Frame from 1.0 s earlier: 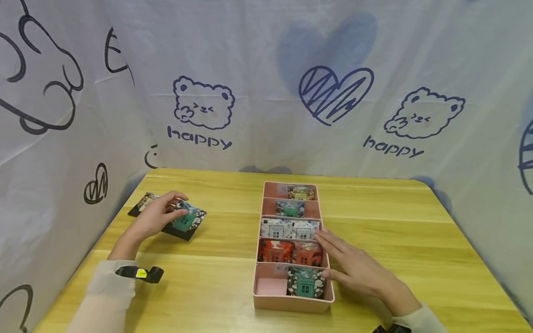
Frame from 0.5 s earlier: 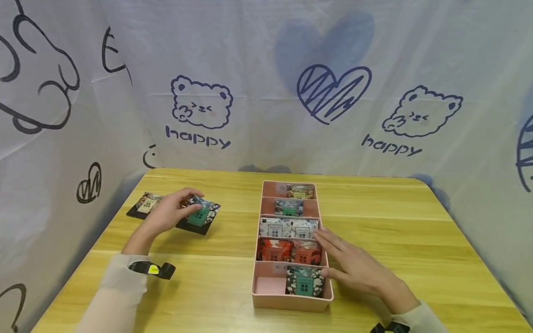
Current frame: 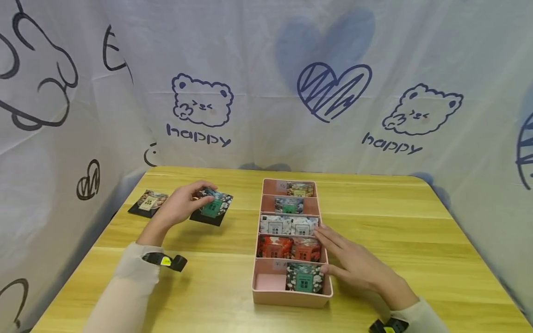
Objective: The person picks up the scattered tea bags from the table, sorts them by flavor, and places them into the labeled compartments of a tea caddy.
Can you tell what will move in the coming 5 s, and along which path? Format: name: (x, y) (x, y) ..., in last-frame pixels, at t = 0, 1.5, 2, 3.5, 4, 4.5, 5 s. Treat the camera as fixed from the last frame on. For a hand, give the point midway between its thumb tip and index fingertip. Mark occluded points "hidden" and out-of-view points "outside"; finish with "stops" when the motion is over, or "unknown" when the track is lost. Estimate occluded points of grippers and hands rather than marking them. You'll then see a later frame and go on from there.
teal and black tea bag packet: (212, 207) (244, 203) (254, 217) (278, 259) (276, 263) (276, 271) (277, 276)
left hand: (217, 193) (243, 191) (252, 202) (277, 241) (274, 245) (274, 252) (277, 258)

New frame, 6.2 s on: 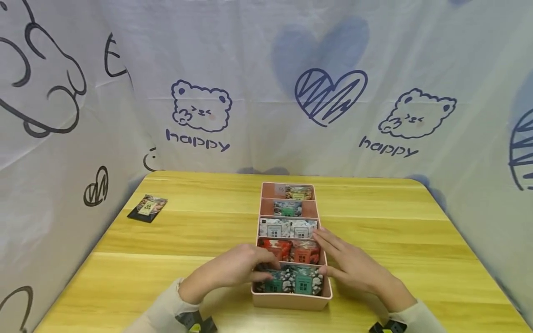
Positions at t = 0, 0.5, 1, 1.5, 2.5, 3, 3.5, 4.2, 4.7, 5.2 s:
yellow and black tea bag packet: (147, 208) (147, 208) (147, 208) (147, 208) (151, 208) (152, 208) (152, 208) (152, 208) (154, 211) (156, 215)
left hand: (275, 269) (270, 266) (252, 233) (216, 205) (174, 192) (161, 196) (161, 196) (164, 200) stops

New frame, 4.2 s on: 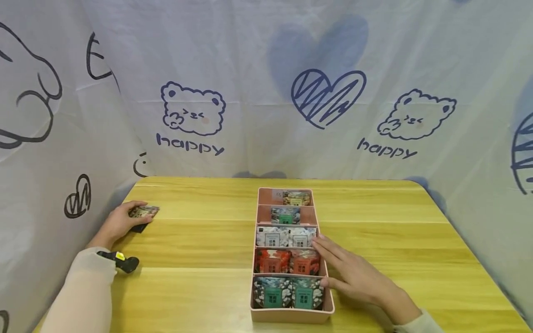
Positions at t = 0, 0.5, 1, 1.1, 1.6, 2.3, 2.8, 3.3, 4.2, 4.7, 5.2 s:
yellow and black tea bag packet: (142, 217) (144, 220) (147, 224) (149, 223) (159, 216) (184, 207) (201, 198) (221, 189) (249, 180) (262, 180) (271, 182)
left hand: (156, 207) (156, 209) (158, 207) (159, 206) (167, 199) (185, 192) (200, 186) (219, 177) (247, 168) (257, 166) (268, 168)

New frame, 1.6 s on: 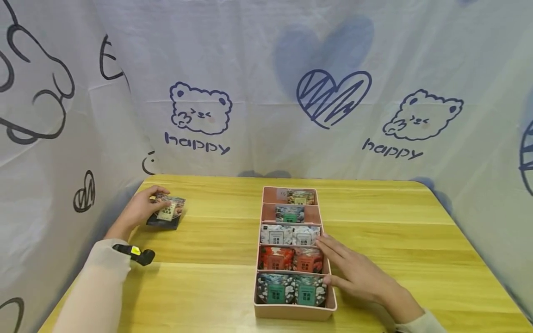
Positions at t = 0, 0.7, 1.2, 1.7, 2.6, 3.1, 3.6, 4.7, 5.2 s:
yellow and black tea bag packet: (167, 212) (191, 203) (208, 195) (227, 186) (253, 178) (267, 178) (275, 181) (279, 195) (278, 197)
left hand: (175, 196) (192, 190) (207, 183) (225, 175) (252, 167) (262, 165) (272, 168) (278, 183) (275, 190)

